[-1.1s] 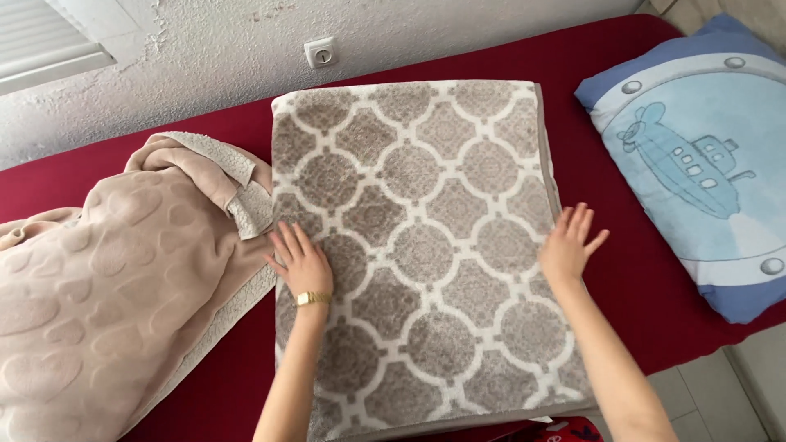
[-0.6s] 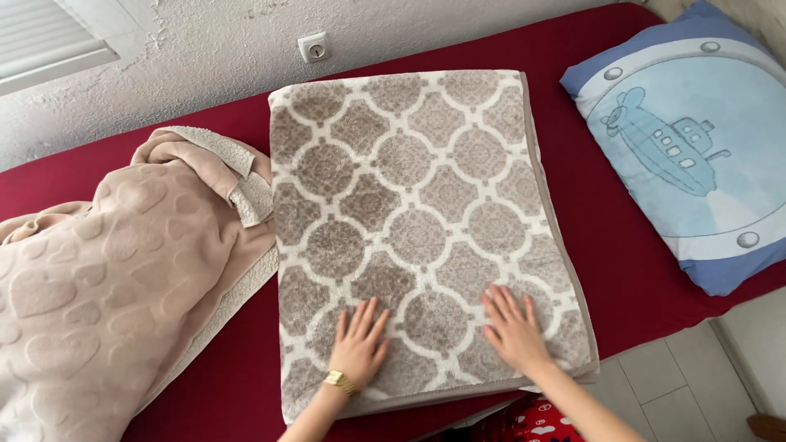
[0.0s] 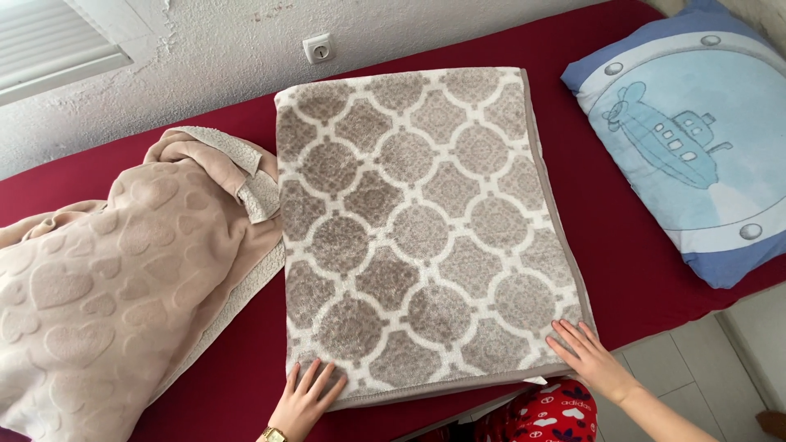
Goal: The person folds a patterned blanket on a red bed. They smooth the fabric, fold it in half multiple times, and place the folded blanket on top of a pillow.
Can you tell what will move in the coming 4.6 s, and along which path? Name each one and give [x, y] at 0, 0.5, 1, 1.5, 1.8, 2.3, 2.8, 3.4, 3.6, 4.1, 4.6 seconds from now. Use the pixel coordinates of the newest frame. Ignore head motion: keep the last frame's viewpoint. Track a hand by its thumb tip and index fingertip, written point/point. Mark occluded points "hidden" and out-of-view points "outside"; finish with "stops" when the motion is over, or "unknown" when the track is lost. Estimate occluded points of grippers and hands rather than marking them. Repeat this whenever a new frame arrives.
taupe and white patterned blanket: [424, 233] [429, 253] [436, 297] [436, 211] [428, 214] stops
left hand: [319, 395]/[344, 377] [292, 421]/[326, 406] [247, 413]/[278, 407] [284, 142]/[289, 141] [303, 134]/[304, 123] [424, 186]/[413, 164] [322, 171]/[299, 156] [408, 234]/[397, 211] [364, 243]/[344, 220] [311, 247]/[286, 253] [333, 237]/[306, 249]
right hand: [575, 366]/[548, 339] [621, 372]/[596, 347] [672, 392]/[641, 391] [582, 141]/[574, 133] [524, 135]/[525, 112] [425, 194]/[420, 169] [509, 168]/[526, 152] [430, 235]/[432, 208] [470, 236]/[479, 210] [560, 222]/[581, 226] [541, 217]/[561, 226]

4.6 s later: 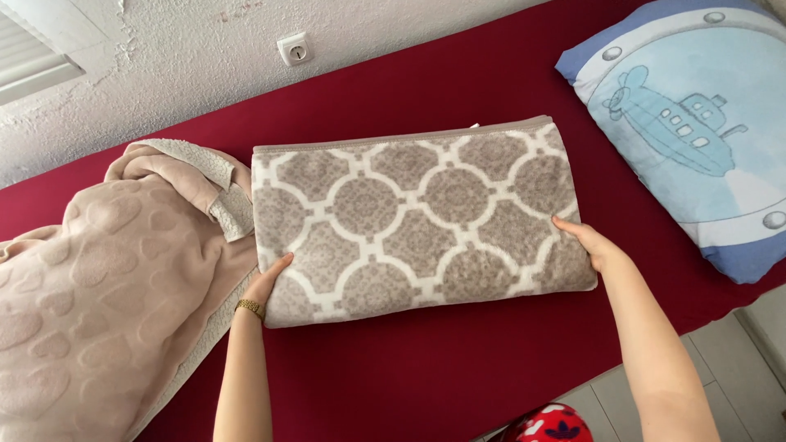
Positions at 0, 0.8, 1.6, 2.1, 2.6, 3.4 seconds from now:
taupe and white patterned blanket: [419, 223] [417, 225] [529, 197] [666, 136] outside [782, 81]
left hand: [315, 250]/[289, 263] [301, 259]/[279, 260] [350, 208]/[323, 207] [448, 101]/[414, 99] [596, 2]/outside [639, 2]/outside
right hand: [542, 215]/[563, 223] [551, 226]/[568, 224] [731, 217]/[745, 229] outside outside outside

